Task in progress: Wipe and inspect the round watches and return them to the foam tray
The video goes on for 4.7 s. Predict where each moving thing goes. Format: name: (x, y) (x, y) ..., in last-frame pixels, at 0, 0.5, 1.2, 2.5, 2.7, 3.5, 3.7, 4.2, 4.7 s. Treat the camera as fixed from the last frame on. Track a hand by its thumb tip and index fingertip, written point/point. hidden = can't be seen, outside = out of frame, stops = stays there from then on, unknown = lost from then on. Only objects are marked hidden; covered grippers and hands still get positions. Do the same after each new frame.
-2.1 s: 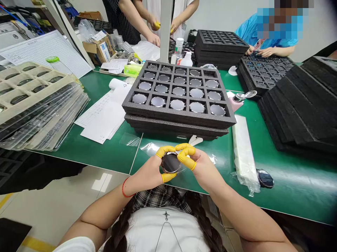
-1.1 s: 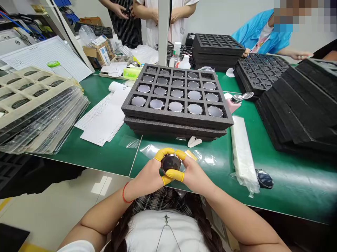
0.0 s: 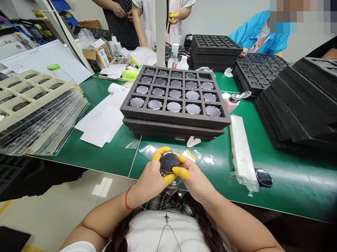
round black-faced watch: (170, 163) (171, 164) (170, 166) (172, 169) stops
left hand: (175, 173)/(168, 152) (175, 173)/(171, 154) (176, 176)/(172, 155) (178, 180)/(177, 159) stops
right hand: (170, 167)/(165, 162) (169, 164)/(168, 165) (177, 159)/(177, 160) (177, 161)/(182, 168) (178, 161)/(181, 167) (179, 160)/(181, 165) (179, 160)/(182, 165) (179, 161)/(182, 167) (177, 162)/(181, 169)

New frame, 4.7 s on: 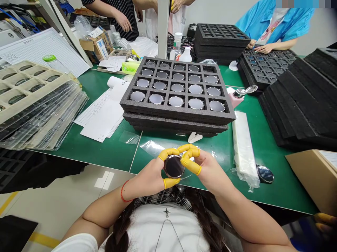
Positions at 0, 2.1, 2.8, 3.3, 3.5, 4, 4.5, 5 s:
round black-faced watch: (174, 167) (260, 161) (177, 133) (193, 108) (194, 113) (193, 116) (193, 112) (192, 114)
right hand: (179, 158)/(183, 165) (279, 152)/(255, 160) (181, 126)/(179, 138) (194, 107)/(186, 102) (195, 106)/(188, 106) (196, 104)/(190, 109) (196, 105)/(181, 111) (193, 109)/(179, 112)

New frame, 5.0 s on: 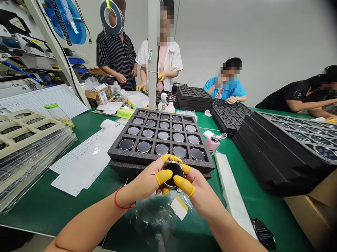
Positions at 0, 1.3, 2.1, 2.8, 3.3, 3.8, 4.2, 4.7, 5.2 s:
round black-faced watch: (173, 174) (170, 171) (170, 169) (169, 167) (169, 166) (169, 167) (169, 166) (172, 172) (172, 172)
left hand: (176, 170)/(179, 164) (175, 166)/(178, 163) (174, 167)/(177, 162) (175, 160)/(176, 161) (176, 162)/(178, 162) (174, 159)/(176, 162) (177, 159)/(177, 161) (175, 179)/(179, 160) (179, 182)/(181, 162)
right hand: (171, 176)/(161, 174) (167, 174)/(160, 170) (166, 172)/(159, 171) (164, 168)/(159, 166) (164, 170)/(161, 162) (165, 168)/(160, 167) (166, 169)/(160, 164) (175, 172)/(169, 175) (174, 175)/(169, 175)

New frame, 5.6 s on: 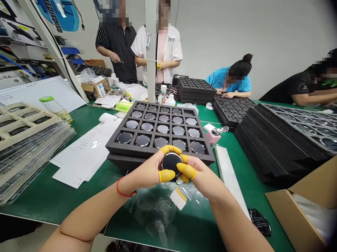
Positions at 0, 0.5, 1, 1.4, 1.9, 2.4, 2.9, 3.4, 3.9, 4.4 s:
left hand: (177, 176)/(181, 154) (185, 178)/(183, 155) (179, 177)/(176, 149) (179, 176)/(176, 151) (177, 173)/(175, 150) (176, 171)/(174, 149) (183, 177)/(178, 150) (183, 181)/(180, 154) (184, 181)/(185, 159) (180, 178)/(182, 154)
right hand: (174, 166)/(174, 172) (173, 169)/(174, 173) (172, 166)/(165, 156) (171, 171)/(163, 157) (171, 169)/(164, 155) (173, 168)/(164, 154) (175, 163)/(168, 152) (173, 163)/(168, 156) (170, 164)/(168, 155) (172, 160)/(165, 154)

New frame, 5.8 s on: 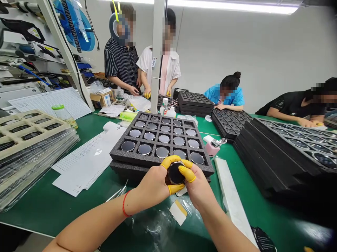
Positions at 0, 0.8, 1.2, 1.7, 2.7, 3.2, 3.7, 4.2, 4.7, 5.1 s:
round black-faced watch: (176, 173) (178, 131) (189, 121) (190, 123) (190, 126) stops
round black-faced watch: (154, 120) (154, 120) (154, 120) (154, 120) hidden hidden hidden (150, 212) (141, 250) outside
small white wipe: hidden (225, 141) (235, 141) (227, 139) (223, 140) (221, 139) (181, 157) hidden hidden hidden
left hand: (183, 185)/(183, 164) (186, 141)/(181, 128) (192, 122)/(190, 118) unknown
right hand: (177, 165)/(171, 163) (240, 142)/(226, 142) (252, 142)/(239, 140) (236, 144)/(232, 140) (229, 140)/(218, 138) (219, 143)/(214, 140) (186, 156)/(179, 150) (152, 214)/(149, 207) outside outside

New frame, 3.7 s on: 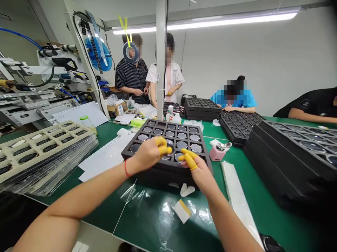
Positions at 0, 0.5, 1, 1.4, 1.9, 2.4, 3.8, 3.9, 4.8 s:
round black-faced watch: hidden (154, 207) (145, 237) (144, 248) (143, 215) (154, 219) (155, 228) (155, 229) (157, 219)
small white wipe: (180, 157) hidden hidden hidden hidden (155, 207) (165, 215) (165, 209) (149, 233)
left hand: (164, 150)/(168, 150) (152, 227)/(159, 193) outside/(154, 241) outside (140, 226)/(147, 202) (150, 233)/(154, 205) (152, 243)/(159, 213) (152, 245)/(160, 215) (157, 233)/(158, 205)
right hand: (183, 155)/(179, 151) (154, 203)/(152, 197) (138, 230)/(129, 240) (137, 237)/(128, 243) (171, 205)/(165, 202) (160, 209)/(155, 206) (172, 219)/(161, 217) (172, 213)/(162, 209) (156, 237)/(146, 233)

